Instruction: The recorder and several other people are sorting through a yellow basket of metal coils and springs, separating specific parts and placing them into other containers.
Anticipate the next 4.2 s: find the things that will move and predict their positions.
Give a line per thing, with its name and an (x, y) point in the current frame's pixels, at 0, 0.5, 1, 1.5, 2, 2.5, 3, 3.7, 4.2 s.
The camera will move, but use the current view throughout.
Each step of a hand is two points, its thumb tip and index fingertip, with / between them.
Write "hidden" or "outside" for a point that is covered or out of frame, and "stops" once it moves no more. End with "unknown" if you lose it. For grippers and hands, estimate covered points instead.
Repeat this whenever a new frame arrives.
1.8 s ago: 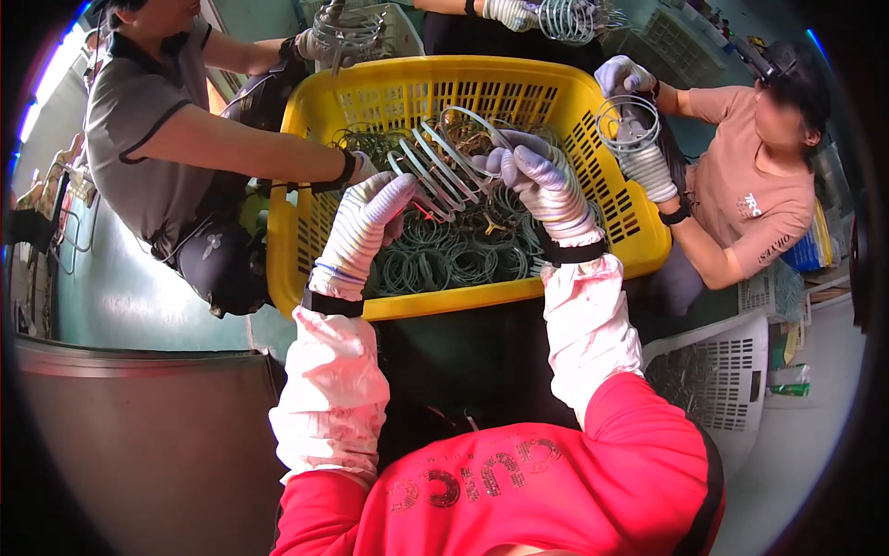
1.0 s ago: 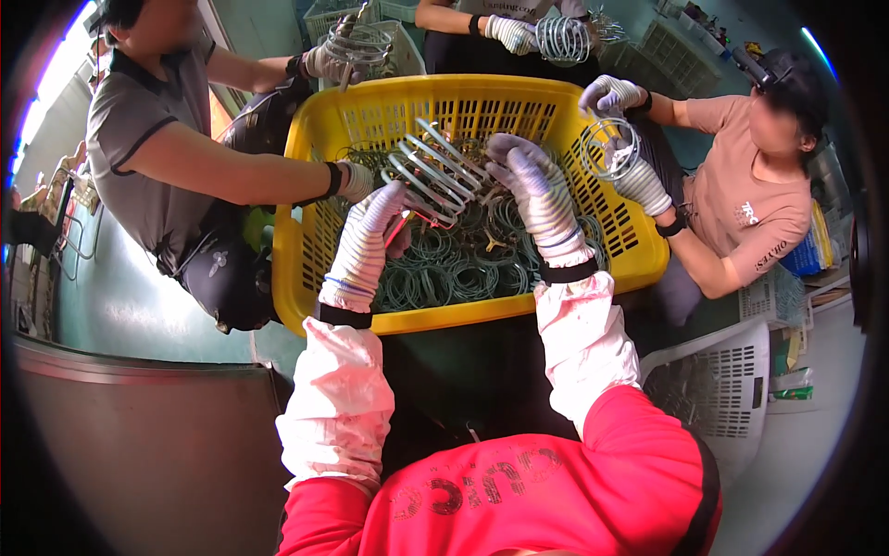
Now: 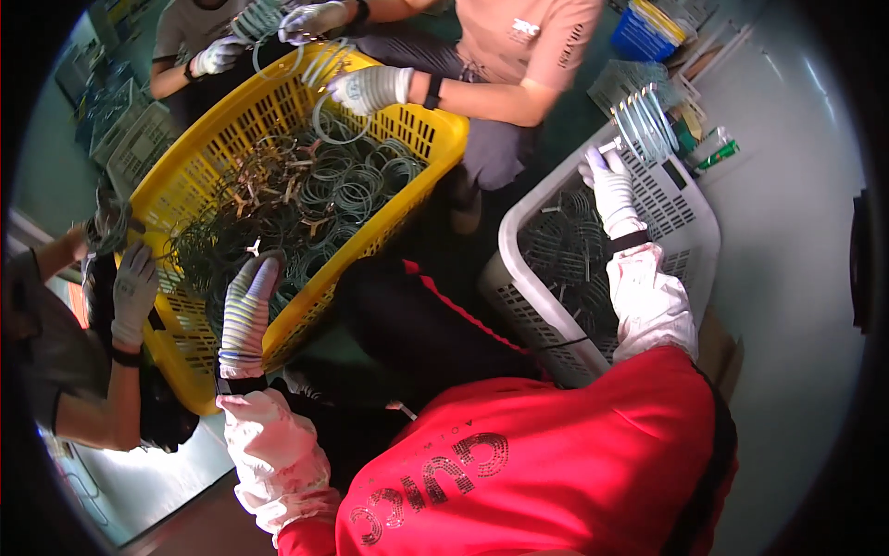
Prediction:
metal rack loaded with rings: (645, 128) (573, 227) hidden hidden hidden hidden hidden hidden hidden
left hand: (268, 262)/(278, 253) (295, 273)/(295, 275) (318, 273)/(308, 277) (321, 269)/(312, 268) (324, 271)/(315, 273) (332, 271)/(320, 277) (297, 269)/(283, 267) (359, 279)/(332, 268) (250, 241)/(208, 221)
right hand: (590, 149)/(587, 146) (547, 266)/(547, 264) (545, 293)/(542, 287) (576, 209)/(569, 201) (429, 192)/(419, 183) (242, 266)/(232, 256) (276, 239)/(260, 207) (312, 222)/(314, 221) (233, 173)/(263, 198)

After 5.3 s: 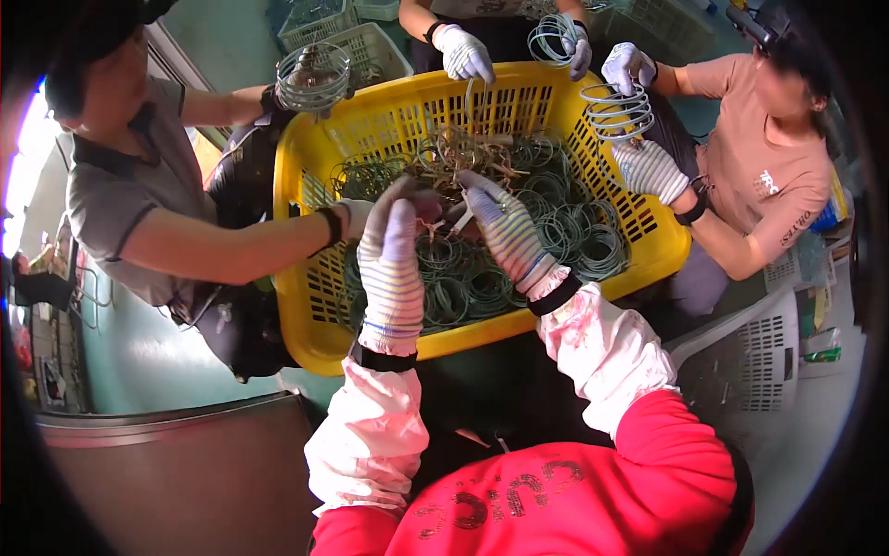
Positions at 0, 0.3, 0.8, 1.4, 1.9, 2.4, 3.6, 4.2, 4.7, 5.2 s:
metal rack with wavy prongs: (456, 211) (511, 160) (435, 252) (415, 212) hidden hidden (440, 226) (466, 231) (461, 217) (450, 216)
left hand: (402, 202)/(408, 181) (401, 231)/(449, 240) (373, 208)/(401, 211) (359, 204)/(391, 194) (459, 244)/(421, 184) (460, 251)/(411, 193) (405, 211)/(401, 184) (504, 252)/(402, 179) (485, 224)/(401, 187) (469, 218)/(396, 195)
right hand: (470, 191)/(458, 178) (491, 175)/(479, 169) (433, 235)/(423, 203) (459, 213)/(461, 181) (456, 219)/(458, 191) (462, 212)/(452, 186) (450, 211)/(435, 195) (500, 175)/(482, 183) (499, 180)/(478, 178) (495, 179)/(476, 175)

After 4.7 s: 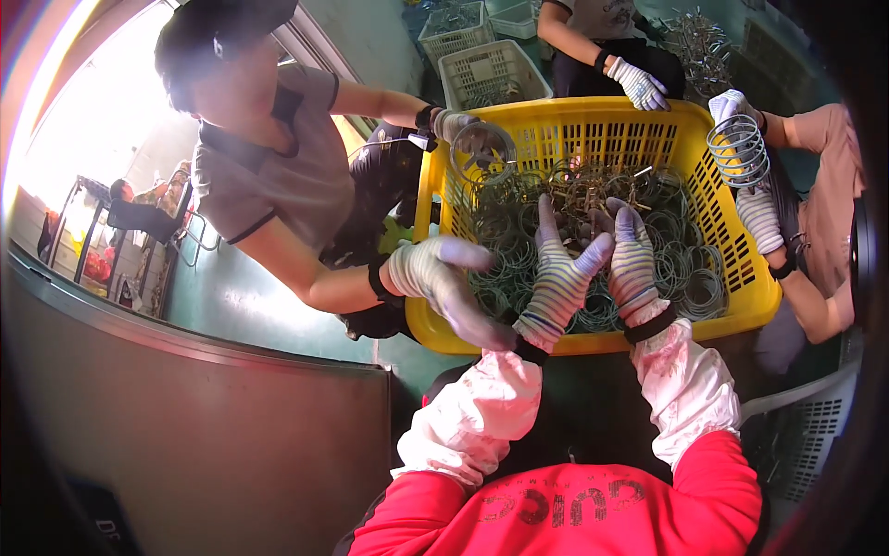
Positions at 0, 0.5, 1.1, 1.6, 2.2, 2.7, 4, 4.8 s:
metal rack with wavy prongs: (590, 236) (581, 233) (567, 241) (554, 248) (545, 241) (563, 247) (550, 240) (558, 255)
left hand: (611, 244)/(543, 199) (599, 237)/(537, 206) (559, 220)/(509, 198) (555, 208)/(517, 187) (528, 202)/(498, 187) (554, 210)/(508, 193) (524, 206)/(496, 191) (561, 224)/(502, 189)
right hand: (627, 209)/(609, 204) (623, 208)/(607, 201) (570, 326)/(581, 295) (660, 328)/(659, 322) (609, 283)/(620, 278) (606, 243)/(609, 243) (590, 244)/(574, 231) (571, 250)/(551, 250)

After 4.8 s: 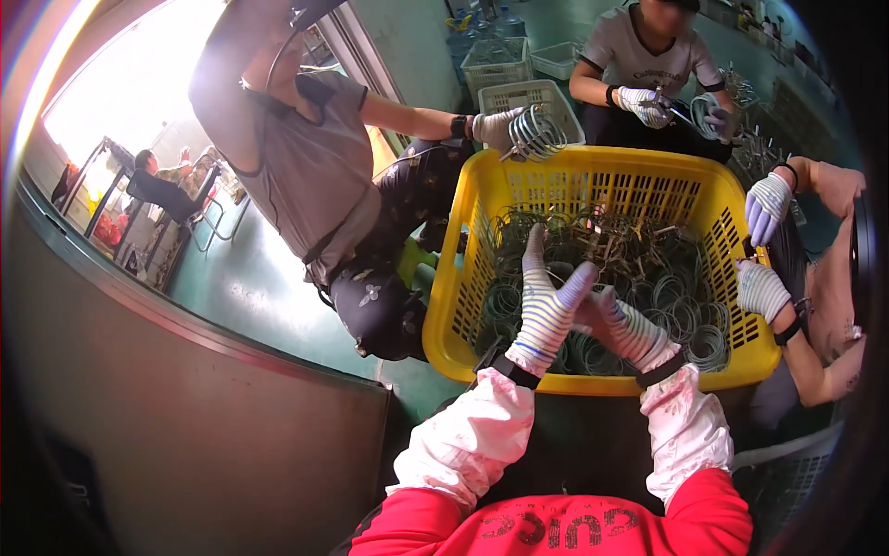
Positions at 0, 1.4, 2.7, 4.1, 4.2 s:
metal rack with wavy prongs: (576, 299) (570, 296) (598, 288) (587, 284) (586, 282)
left hand: (586, 271)/(532, 230) (533, 251)/(544, 258) (601, 306)/(601, 261) (605, 302)/(566, 239) (614, 309)/(564, 238)
right hand: (589, 296)/(568, 294) (580, 293)/(574, 299) (596, 286)/(598, 285) (596, 283)/(584, 284) (593, 288)/(581, 283)

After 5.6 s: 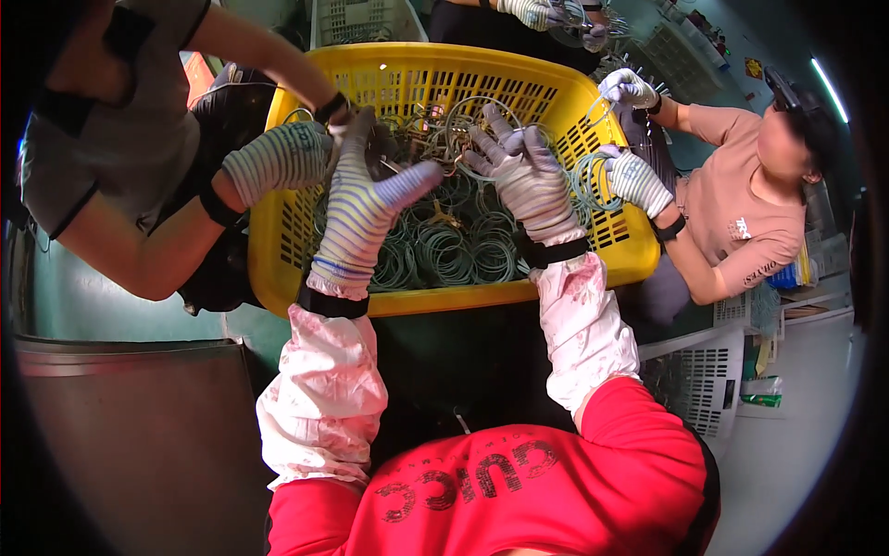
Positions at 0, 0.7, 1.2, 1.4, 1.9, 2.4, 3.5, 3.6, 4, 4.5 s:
metal rack with wavy prongs: (403, 150) (424, 172) (438, 187) (429, 193) (429, 190) (418, 207) (431, 214) (428, 215) (415, 187) (414, 190)
grey metal ring: (479, 133) (464, 139) (452, 144) (430, 153) (436, 151) (411, 181) (433, 186) (430, 188) (418, 169) (425, 177)
left hand: (424, 158)/(379, 111) (450, 204)/(432, 138) (414, 144)/(431, 140) (392, 147)/(417, 143) (379, 139)/(404, 128) (359, 133)/(398, 139) (406, 149)/(420, 170) (404, 156)/(430, 179) (374, 148)/(428, 170) (369, 147)/(434, 175)
right hand: (534, 129)/(506, 131) (442, 188)/(439, 195) (449, 224)/(495, 130) (428, 233)/(483, 137) (434, 231)/(473, 142) (432, 244)/(449, 170) (445, 216)/(456, 177) (440, 220)/(453, 173) (439, 211)/(461, 153) (445, 204)/(460, 171)

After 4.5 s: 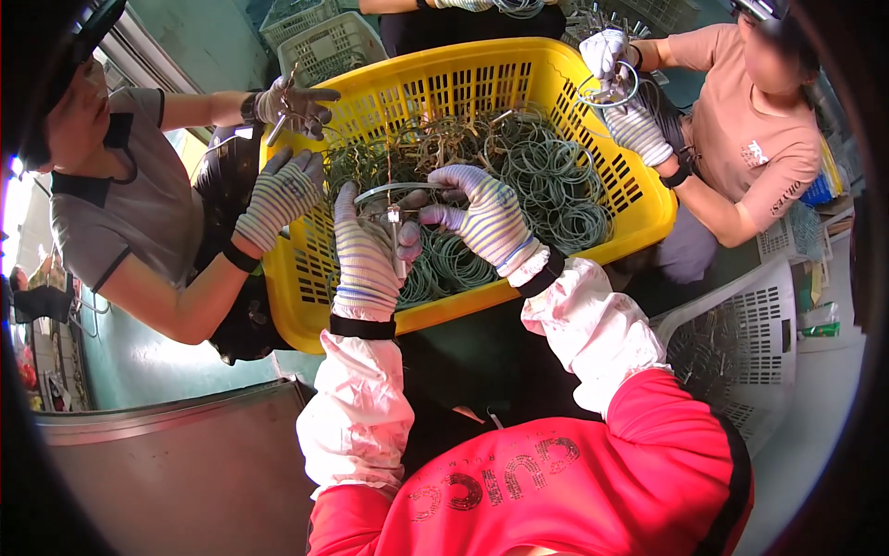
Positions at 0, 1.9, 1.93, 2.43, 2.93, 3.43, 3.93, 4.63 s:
metal rack with wavy prongs: (393, 211) (390, 184) (389, 182) (440, 202) (430, 211) (420, 208) (391, 199) (376, 200)
grey metal ring: (400, 196) (393, 193) (392, 194) (392, 181) (401, 199) (409, 216) (395, 209) (378, 200)
grey metal ring: hidden (503, 120) (503, 120) (481, 150) (456, 163) (441, 195) (381, 167) (376, 177)
left hand: (342, 184)/(408, 192) (338, 168)/(364, 161) (346, 169)/(368, 163) (449, 214)/(423, 199) (441, 210)/(417, 186) (454, 217)/(411, 172) (327, 172)/(375, 174) (317, 174)/(361, 167)
right hand: (425, 216)/(432, 180) (497, 132)/(489, 134) (493, 133)/(484, 136) (471, 149)/(457, 151) (449, 158)/(436, 157) (441, 185)/(433, 172) (407, 248)/(412, 145) (434, 197)/(430, 141)

